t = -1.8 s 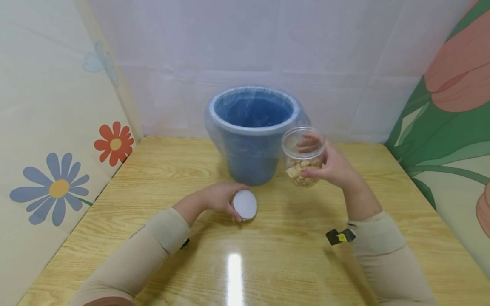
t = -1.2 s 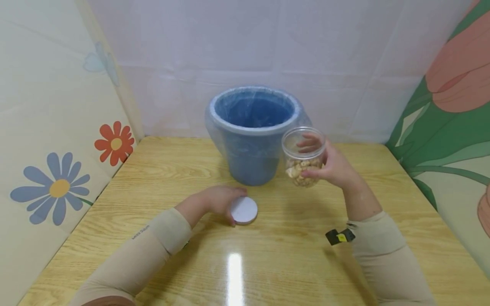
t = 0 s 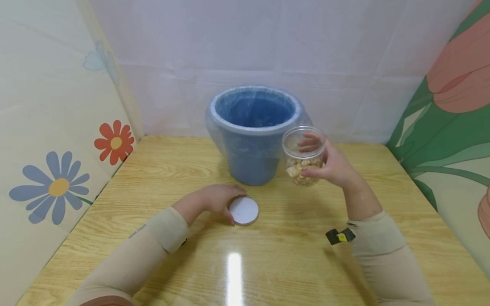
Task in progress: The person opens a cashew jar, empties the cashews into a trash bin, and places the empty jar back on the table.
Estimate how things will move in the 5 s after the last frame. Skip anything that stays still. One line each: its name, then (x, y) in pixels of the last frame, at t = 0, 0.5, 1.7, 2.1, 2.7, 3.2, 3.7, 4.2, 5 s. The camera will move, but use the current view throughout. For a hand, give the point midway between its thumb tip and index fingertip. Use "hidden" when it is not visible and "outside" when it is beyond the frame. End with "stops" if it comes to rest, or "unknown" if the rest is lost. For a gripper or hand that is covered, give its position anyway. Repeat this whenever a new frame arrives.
clear plastic cashew jar: (304, 157) (306, 157) (308, 156) (309, 156) (308, 156) (309, 156) (308, 156) (308, 155) (321, 121)
left hand: (232, 207) (230, 183) (196, 104) (199, 104) (201, 104) (203, 106) (206, 106) stops

